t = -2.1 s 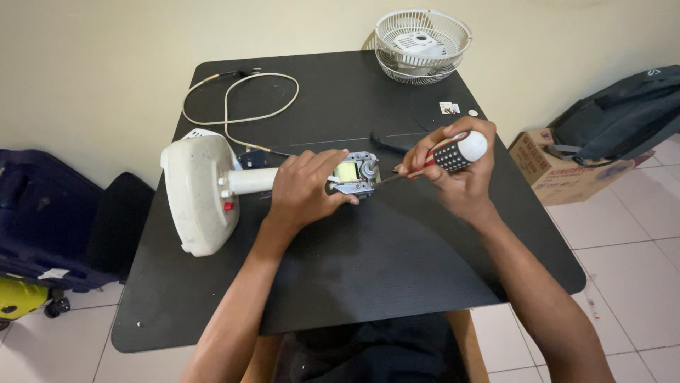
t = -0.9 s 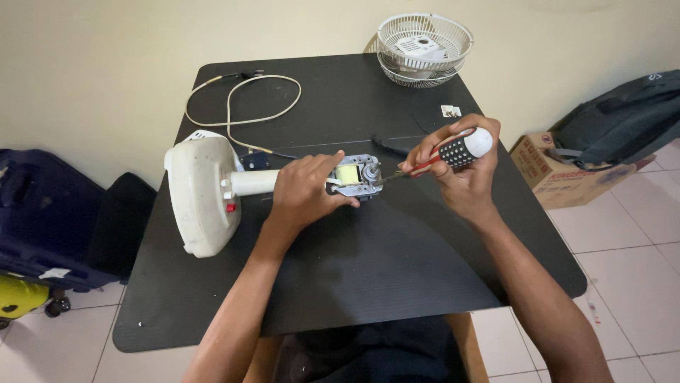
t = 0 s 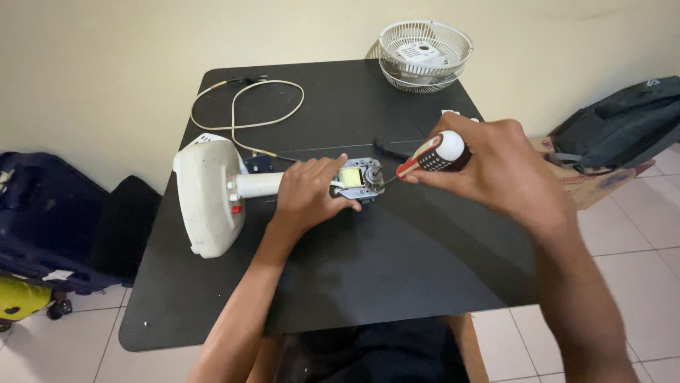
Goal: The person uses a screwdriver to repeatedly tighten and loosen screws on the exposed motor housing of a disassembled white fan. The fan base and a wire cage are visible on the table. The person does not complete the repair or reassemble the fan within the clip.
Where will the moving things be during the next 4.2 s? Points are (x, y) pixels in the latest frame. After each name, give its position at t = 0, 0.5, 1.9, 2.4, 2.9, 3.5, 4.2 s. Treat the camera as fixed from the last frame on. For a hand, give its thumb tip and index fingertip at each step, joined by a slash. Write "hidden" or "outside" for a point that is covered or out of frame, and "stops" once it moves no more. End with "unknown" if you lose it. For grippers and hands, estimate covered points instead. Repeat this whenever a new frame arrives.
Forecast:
stars-and-stripes handled screwdriver: (423, 161) (404, 161) (398, 172) (398, 167) (398, 170) (398, 167) (417, 165)
right hand: (416, 182)/(439, 147) (409, 180)/(406, 139) (391, 169)/(414, 139) (393, 167)/(409, 143) (394, 190)/(388, 161) (394, 184)/(397, 158) (407, 166)/(459, 155)

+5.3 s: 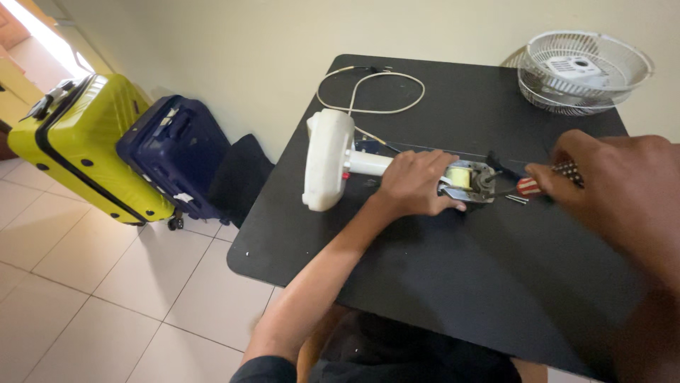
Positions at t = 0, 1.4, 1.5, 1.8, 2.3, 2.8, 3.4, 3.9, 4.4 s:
stars-and-stripes handled screwdriver: (540, 183) (542, 188) (550, 177) (548, 184) (544, 175) (543, 178) (542, 172) (528, 211) (486, 362)
right hand: (529, 175)/(564, 166) (535, 207)/(548, 169) (537, 189)/(570, 159) (529, 204)/(539, 156) (524, 195)/(550, 163) (548, 198)/(559, 166) (533, 188)/(546, 146) (513, 199)/(507, 185) outside

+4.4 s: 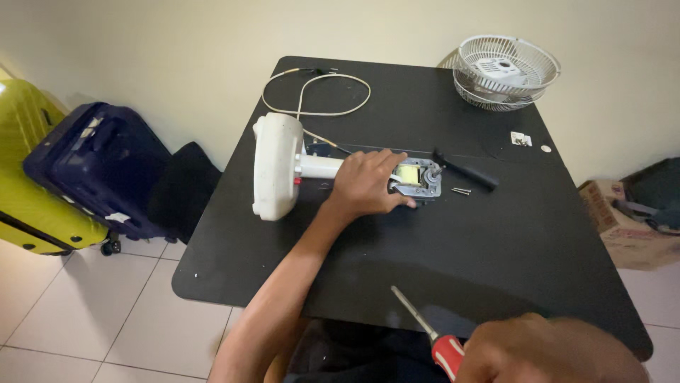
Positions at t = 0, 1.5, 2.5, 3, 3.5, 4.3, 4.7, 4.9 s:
stars-and-stripes handled screwdriver: (446, 349) (462, 173) (458, 165) (464, 164) (481, 171) (481, 172) (477, 180) (489, 171)
right hand: outside (446, 163)/(458, 186) (462, 141)/(465, 164) (450, 152)/(452, 157) (460, 183)/(516, 161) (471, 183)/(513, 162) (486, 203)/(479, 160) (485, 180)/(513, 156)

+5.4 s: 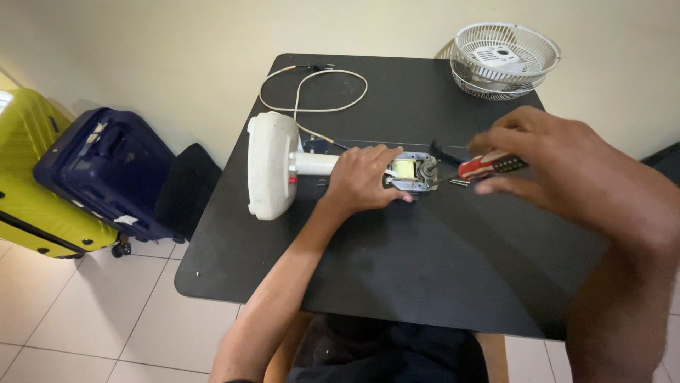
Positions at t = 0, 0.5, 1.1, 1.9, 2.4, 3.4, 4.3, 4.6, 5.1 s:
stars-and-stripes handled screwdriver: (483, 166) (483, 169) (474, 166) (471, 169) (480, 162) (479, 159) (476, 161) (478, 147) (481, 146)
right hand: (476, 190)/(478, 141) (483, 192)/(470, 142) (467, 194)/(458, 139) (480, 187)/(473, 154) (484, 177)/(482, 147) (490, 173)/(481, 145) (477, 176)/(474, 153) (475, 154)/(489, 132) (486, 157)/(492, 134)

